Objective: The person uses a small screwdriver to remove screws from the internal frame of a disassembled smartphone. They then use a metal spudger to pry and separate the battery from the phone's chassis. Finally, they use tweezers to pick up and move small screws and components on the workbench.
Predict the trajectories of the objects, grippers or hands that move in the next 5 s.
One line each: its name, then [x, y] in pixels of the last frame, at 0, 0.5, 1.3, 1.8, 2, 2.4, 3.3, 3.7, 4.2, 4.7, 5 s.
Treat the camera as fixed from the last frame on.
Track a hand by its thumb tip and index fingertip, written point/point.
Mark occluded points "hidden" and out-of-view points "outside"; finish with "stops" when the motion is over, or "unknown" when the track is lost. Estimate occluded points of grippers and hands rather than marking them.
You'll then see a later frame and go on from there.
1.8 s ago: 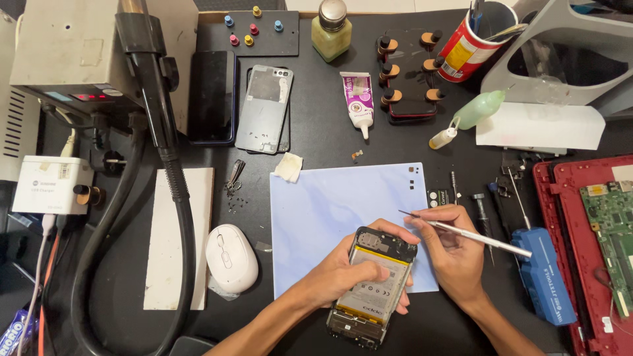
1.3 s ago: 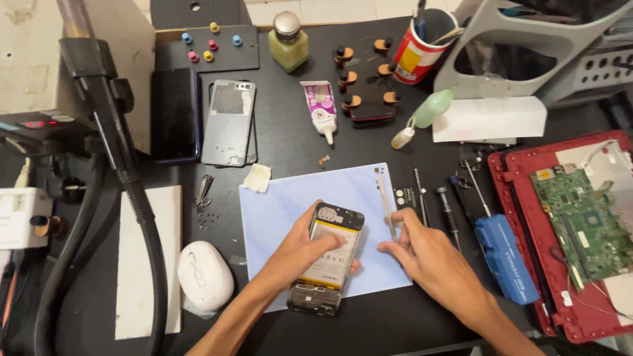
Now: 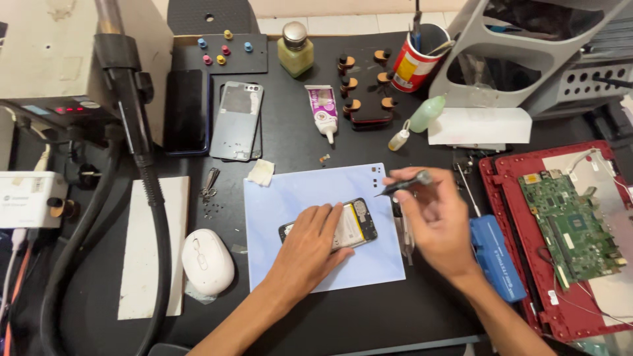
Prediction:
dark gray precision screwdriver: [405, 184] [371, 194] [368, 190] [355, 197] [365, 198] [362, 200] [365, 197] [366, 199] [368, 203] [374, 208] [373, 208]
small black and silver motherboard cover: [364, 219] [364, 221] [363, 225] [365, 223] [365, 226] [365, 229] stops
left hand: [350, 255]/[337, 205] [349, 259]/[336, 209] [349, 260]/[336, 209] [349, 259]/[337, 210] [350, 260]/[336, 211] [349, 259]/[339, 210] [350, 260]/[340, 212] [359, 262]/[340, 212] [360, 216]/[354, 211] stops
right hand: [401, 196]/[409, 176] [369, 207]/[385, 184] [353, 200]/[378, 180] [359, 198]/[356, 190] [356, 204]/[372, 190] [354, 206]/[363, 194] [361, 200]/[369, 190] [364, 204]/[369, 195] [366, 201]/[373, 194] [365, 207]/[377, 196] [374, 205]/[379, 194]

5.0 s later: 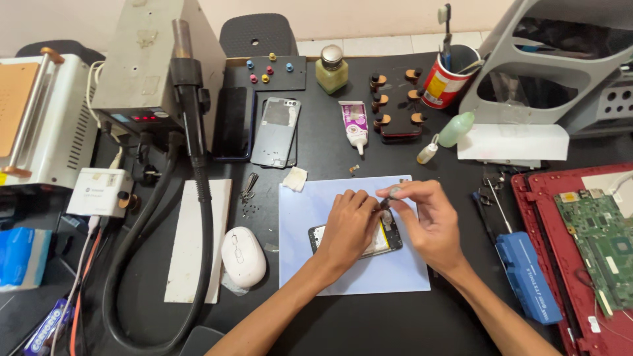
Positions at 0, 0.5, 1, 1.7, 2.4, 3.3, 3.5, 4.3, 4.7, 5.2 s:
dark gray precision screwdriver: [389, 200] [446, 206] [470, 236] [459, 245] stops
slim black screwdriver with blue cap: [483, 218] [483, 218] [483, 218] [523, 198] [512, 214] [435, 261] [431, 269] outside [473, 37] [461, 61]
left hand: [379, 215]/[376, 209] [276, 156]/[273, 155] [339, 173]/[340, 166] [469, 258]/[482, 252] [442, 221]/[432, 228] [427, 194]/[418, 174] [423, 196]/[421, 184] [396, 159]/[403, 135] [402, 170]/[413, 157] [397, 176]/[397, 171]
right hand: [395, 204]/[399, 193] [439, 210]/[448, 192] [459, 232]/[464, 222] [522, 200]/[520, 184] [533, 217]/[541, 204] [439, 284]/[427, 264] [431, 279]/[423, 265] [514, 31]/outside [471, 38]/[505, 0] [455, 72]/[476, 43]

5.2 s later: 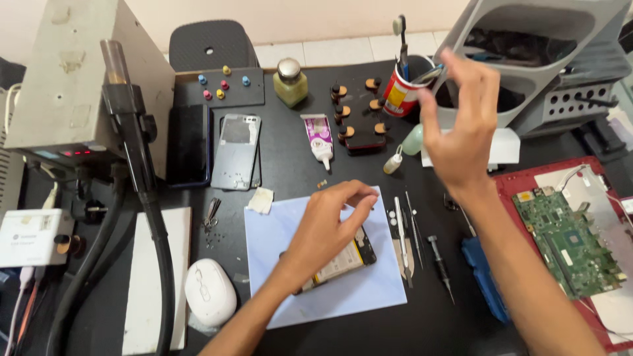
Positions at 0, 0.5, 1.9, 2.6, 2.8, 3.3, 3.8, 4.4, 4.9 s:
opened smartphone with exposed battery: [328, 259] [326, 260] [341, 290] stops
silver metal spudger: [403, 240] [402, 237] [422, 261] [404, 283] [402, 282] [402, 283] [375, 308] [365, 309] [364, 310]
small black and silver motherboard cover: [364, 245] [363, 246] [338, 245] [337, 243] [337, 242] [337, 243] [335, 242] [328, 239] [330, 240]
left hand: [373, 200]/[372, 194] [326, 289]/[345, 221] [347, 271]/[355, 230] [346, 269]/[353, 233] [346, 268]/[352, 232] [347, 269]/[352, 233] [336, 262]/[346, 234] [326, 253]/[339, 230] [327, 255]/[341, 233]
right hand: [423, 92]/[443, 64] [403, 264]/[407, 245] [382, 262]/[383, 255] [370, 266]/[364, 260] [370, 265]/[363, 259] [368, 266]/[363, 260] [354, 281]/[351, 270] [352, 281]/[340, 271] [352, 283]/[345, 279]

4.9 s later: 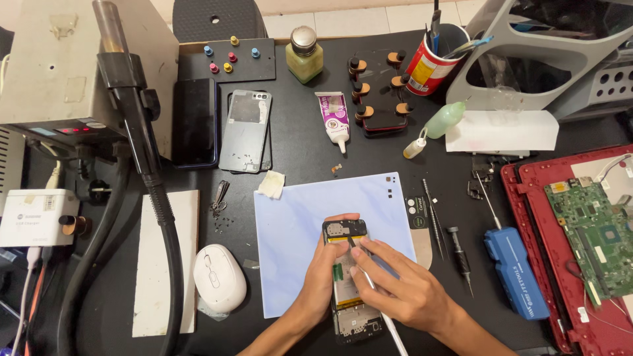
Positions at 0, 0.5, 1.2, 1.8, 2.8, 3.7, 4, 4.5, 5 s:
silver metal spudger: [380, 305] [435, 260] [392, 295] [392, 287] [400, 267] [401, 259] [402, 260] [401, 261] [405, 252]
left hand: [340, 244]/[355, 221] [342, 246]/[358, 218] [342, 246]/[354, 221] [341, 238]/[354, 214] [351, 238]/[360, 223] [360, 250]/[361, 223] [359, 252]/[363, 226] [356, 252]/[362, 228] [352, 244]/[353, 223]
right hand: [367, 275]/[360, 270] [394, 254]/[403, 243] [374, 272]/[373, 259] [382, 273]/[373, 261] [375, 252]/[375, 256] [383, 255]/[382, 253] [386, 258]/[381, 244] [386, 257]/[381, 241] [384, 249]/[386, 242]

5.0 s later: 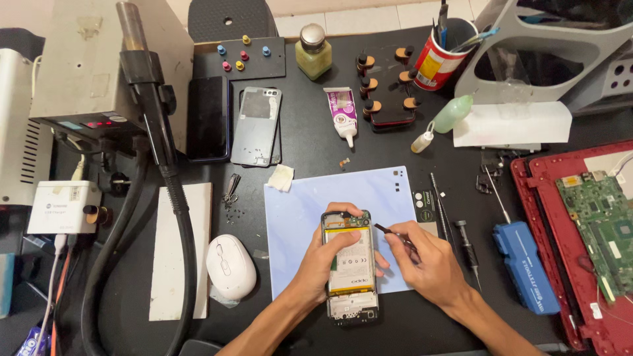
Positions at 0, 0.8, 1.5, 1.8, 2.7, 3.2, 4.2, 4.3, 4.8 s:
opened smartphone with exposed battery: [350, 267] [317, 241] [306, 252] [307, 251] [312, 252] stops
silver metal spudger: [410, 245] [391, 232] [402, 233] stops
small black and silver motherboard cover: [341, 216] [294, 348] [288, 349] [277, 288] [248, 126] [247, 137] [257, 135] stops
left hand: [356, 233]/[358, 213] [315, 208]/[324, 180] [305, 220]/[315, 190] [305, 219]/[315, 189] [315, 224]/[328, 197] [319, 226]/[333, 198] stops
right hand: [389, 240]/[391, 234] [377, 239]/[374, 225] outside/[285, 350] [326, 272]/[305, 260] [252, 133]/[245, 123] [248, 145]/[243, 136] [271, 158]/[235, 151] [272, 161]/[233, 152] [272, 163]/[242, 156]

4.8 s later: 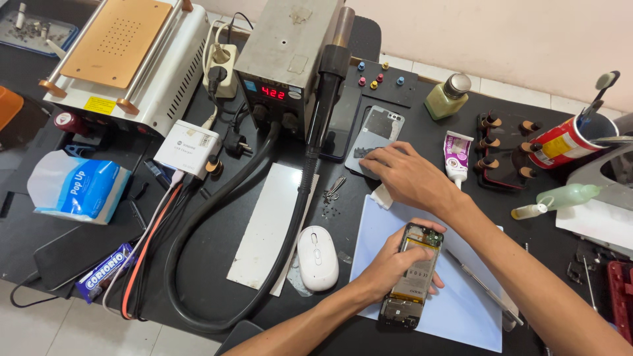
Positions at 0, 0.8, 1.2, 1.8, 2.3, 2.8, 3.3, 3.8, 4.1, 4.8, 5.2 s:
opened smartphone with exposed battery: [411, 276] [411, 278] [412, 278] [412, 278] [412, 276] [415, 277] [412, 282] [409, 274] [393, 261] stops
dark gray precision screwdriver: [556, 332] [556, 332] [556, 332] [556, 332] [556, 332] [556, 332] [581, 315] [513, 276] [447, 201] [400, 155] [388, 148]
left hand: [428, 254]/[443, 233] [429, 254]/[441, 235] [431, 255]/[442, 235] [430, 255]/[443, 235] [428, 254]/[441, 232] [431, 253]/[438, 231] [427, 255]/[434, 229] [418, 246]/[424, 220] [396, 231]/[397, 208] [401, 230]/[406, 210] [401, 229]/[405, 209]
right hand: [387, 177]/[364, 161] [374, 185]/[368, 165] [375, 184]/[364, 163] [380, 173]/[372, 155] [463, 171]/[462, 165] [557, 282]/[565, 275] [565, 323]/[571, 303] [518, 285]/[494, 239] [429, 200]/[422, 192] [395, 158]/[401, 150] [390, 147]/[396, 142]

